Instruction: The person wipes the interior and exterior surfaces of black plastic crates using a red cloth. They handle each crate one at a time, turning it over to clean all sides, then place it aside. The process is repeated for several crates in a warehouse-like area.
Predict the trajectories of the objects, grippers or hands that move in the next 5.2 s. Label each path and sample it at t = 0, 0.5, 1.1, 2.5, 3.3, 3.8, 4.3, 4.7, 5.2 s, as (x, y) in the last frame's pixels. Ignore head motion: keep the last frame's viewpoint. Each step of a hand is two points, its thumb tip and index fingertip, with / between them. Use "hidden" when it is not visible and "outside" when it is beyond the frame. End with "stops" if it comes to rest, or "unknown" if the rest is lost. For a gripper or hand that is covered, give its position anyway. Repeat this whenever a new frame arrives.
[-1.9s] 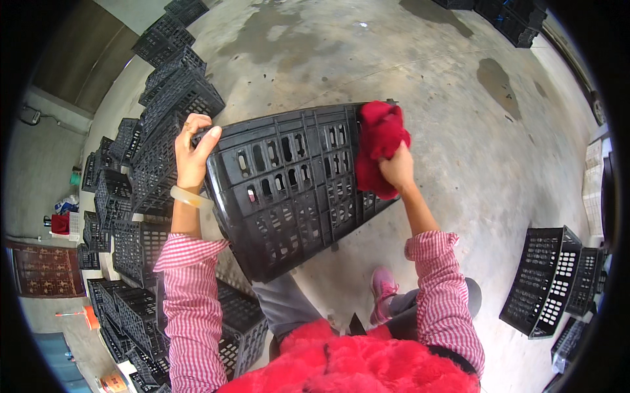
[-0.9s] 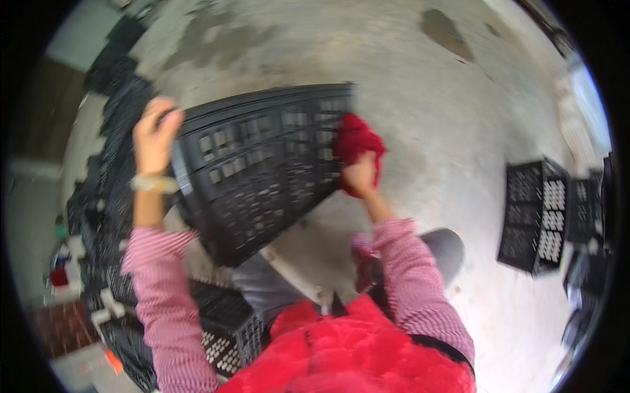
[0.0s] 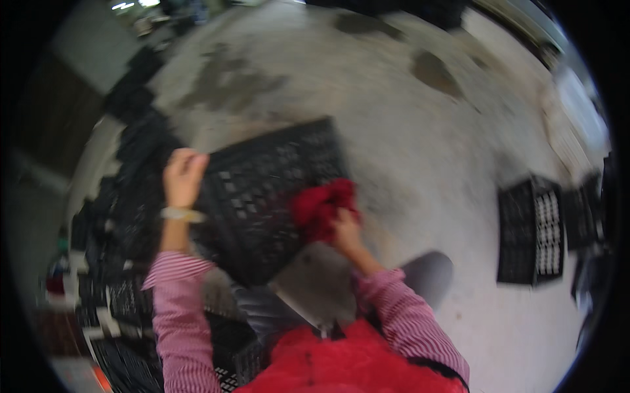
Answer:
red cloth: (323, 207) (257, 225) (335, 164) (388, 205) (376, 226) (427, 194) (412, 191) (410, 189) (315, 132)
black plastic crate: (266, 196) (255, 195) (258, 193) (279, 193) (312, 159) (316, 160) (311, 178) (306, 191) (307, 177)
left hand: (200, 158)/(196, 157) (231, 147)/(219, 146) (197, 140)/(194, 142) (269, 202)/(253, 185) (331, 206)/(327, 192) (376, 218)/(361, 203) (344, 248)/(333, 238) (280, 201)/(268, 194) (249, 149)/(246, 141)
right hand: (325, 232)/(324, 220) (271, 259)/(265, 245) (326, 171)/(327, 156) (389, 181)/(388, 182) (376, 207)/(386, 198) (444, 184)/(444, 176) (422, 175)/(427, 172) (421, 171)/(421, 166) (297, 154)/(311, 124)

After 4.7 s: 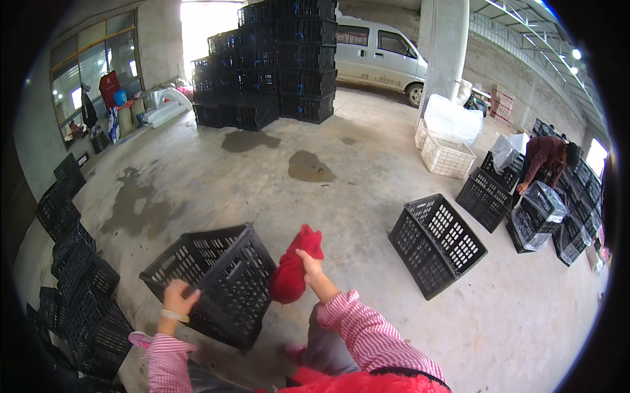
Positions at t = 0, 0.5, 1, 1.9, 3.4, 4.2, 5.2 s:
red cloth: (294, 265) (208, 240) (214, 232) (200, 271) (264, 250) (284, 261) (250, 274)
black plastic crate: (215, 285) (213, 276) (210, 269) (206, 272) (205, 267) (204, 277) (190, 290)
left hand: (198, 295)/(188, 291) (168, 260)/(166, 255) (178, 224)/(175, 228) (169, 230)/(164, 243) (172, 228)/(170, 240) (167, 247)/(167, 259) (142, 273)/(137, 274)
right hand: (296, 249)/(298, 246) (200, 256)/(205, 235) (225, 254)/(218, 241) (211, 293)/(203, 285) (263, 261)/(260, 244) (284, 250)/(285, 246) (238, 270)/(237, 257)

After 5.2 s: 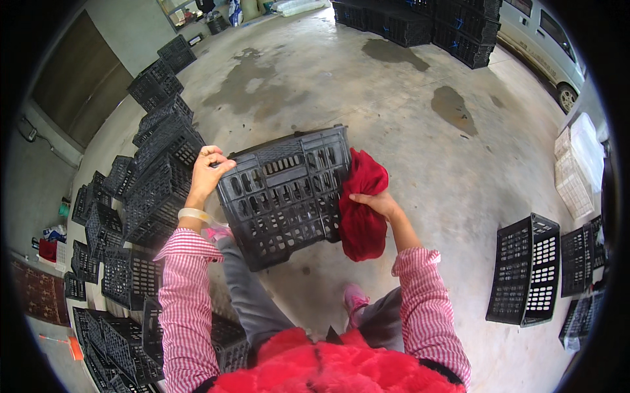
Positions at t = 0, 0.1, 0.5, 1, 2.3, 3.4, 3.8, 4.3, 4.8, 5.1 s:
red cloth: (363, 204) (363, 214) (379, 252) (356, 249) (273, 191) (279, 186) (321, 182) (218, 233) (327, 191) (252, 231)
black plastic crate: (285, 198) (287, 199) (310, 211) (276, 213) (248, 211) (244, 222) (242, 221) (255, 211) (242, 225) (242, 213)
left hand: (232, 164)/(226, 163) (237, 166)/(229, 166) (273, 165)/(259, 163) (227, 164)/(223, 161) (253, 135)/(248, 135) (183, 164)/(185, 175) (171, 168)/(179, 178) (165, 175)/(172, 173) (163, 177)/(171, 174) (161, 172)/(168, 172)
right hand: (352, 195)/(356, 177) (356, 203)/(357, 189) (380, 235)/(376, 232) (348, 233)/(349, 207) (267, 196)/(268, 160) (292, 197)/(287, 185) (321, 182)/(323, 171) (224, 256)/(212, 243) (323, 203)/(329, 191) (248, 259)/(245, 241)

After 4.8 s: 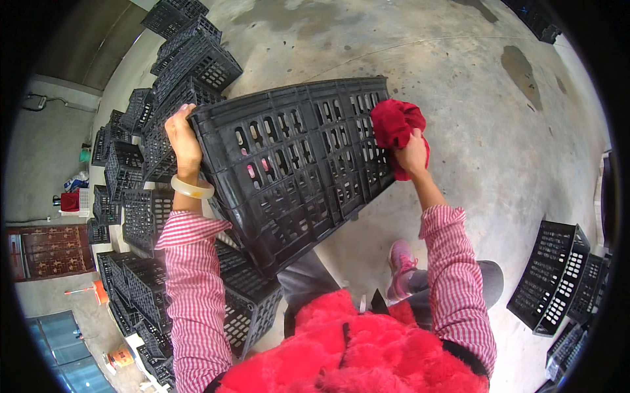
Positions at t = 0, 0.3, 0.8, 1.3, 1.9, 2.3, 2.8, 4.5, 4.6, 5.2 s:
red cloth: (397, 133) (311, 185) (363, 165) (379, 168) (364, 204) (361, 249) (398, 245) (419, 173) (433, 170) (547, 208)
black plastic crate: (292, 169) (293, 152) (288, 161) (294, 160) (312, 160) (347, 135) (425, 112) (469, 125) stops
black plastic crate: (244, 305) (244, 305) (244, 305) (244, 305) (244, 305) (244, 305) (244, 305) (207, 306) (207, 307) (212, 302)
left hand: (180, 111)/(192, 105) (177, 105)/(188, 103) (179, 109)/(186, 101) (178, 100)/(191, 99) (207, 82)/(216, 97) (309, 45)/(300, 66) (436, 166)/(426, 163) (274, 300)/(258, 300) (275, 299)/(258, 298) (226, 283)/(220, 287)
right hand: (390, 146)/(399, 132) (303, 222)/(301, 199) (376, 186)/(373, 172) (367, 192)/(370, 168) (365, 224)/(377, 199) (373, 276)/(383, 249) (400, 234)/(402, 221) (422, 154)/(417, 140) (437, 153)/(432, 139) (571, 212)/(571, 202)

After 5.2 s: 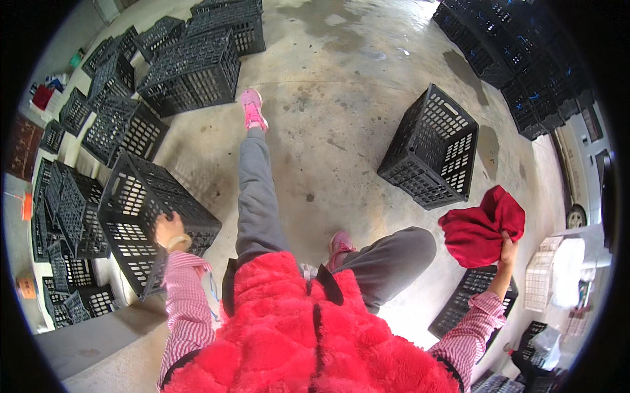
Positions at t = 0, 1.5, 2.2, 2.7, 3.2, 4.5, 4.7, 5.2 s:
red cloth: (482, 228) (489, 253) (470, 181) (457, 133) (451, 166) (349, 103) (316, 128) (319, 144)
black plastic crate: (156, 221) (358, 122) (322, 142) (320, 111) (333, 101) (298, 143) (295, 131) (304, 148)
left hand: (174, 212)/(164, 216) (270, 50)/(268, 52) (265, 67)/(268, 76) (290, 66)/(290, 77) (300, 46)/(294, 56) (262, 174)/(249, 173) (260, 176)/(250, 175) (257, 184)/(253, 178)
right hand: (504, 232)/(504, 227) (502, 267)/(512, 260) (491, 190)/(502, 177) (477, 140)/(487, 129) (473, 177)/(487, 166) (362, 97)/(366, 90) (326, 133)/(339, 124) (310, 144)/(317, 126)

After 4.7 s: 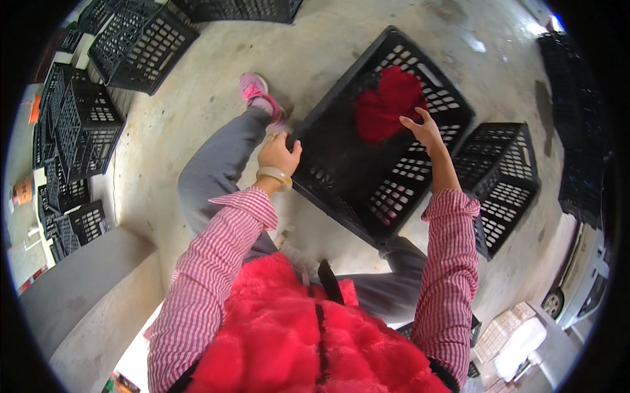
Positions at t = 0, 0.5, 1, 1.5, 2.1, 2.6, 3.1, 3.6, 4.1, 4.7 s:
red cloth: (389, 103) (380, 112) (323, 173) (387, 109) (396, 134) (347, 176) (389, 107) (370, 148) (324, 167) (347, 195)
left hand: (297, 141)/(286, 134) (291, 155)/(288, 146) (294, 149)/(288, 142) (291, 152)/(288, 146) (292, 152)/(288, 144) (293, 149)/(287, 141) (293, 153)/(289, 146) (294, 149)/(289, 143) stops
right hand: (400, 119)/(417, 110) (370, 108)/(386, 90) (331, 189)/(318, 174) (399, 109)/(388, 90) (395, 147)/(411, 136) (353, 177)/(357, 161) (404, 112)/(404, 94) (384, 156)/(388, 147) (318, 165)/(311, 151) (347, 190)/(339, 183)

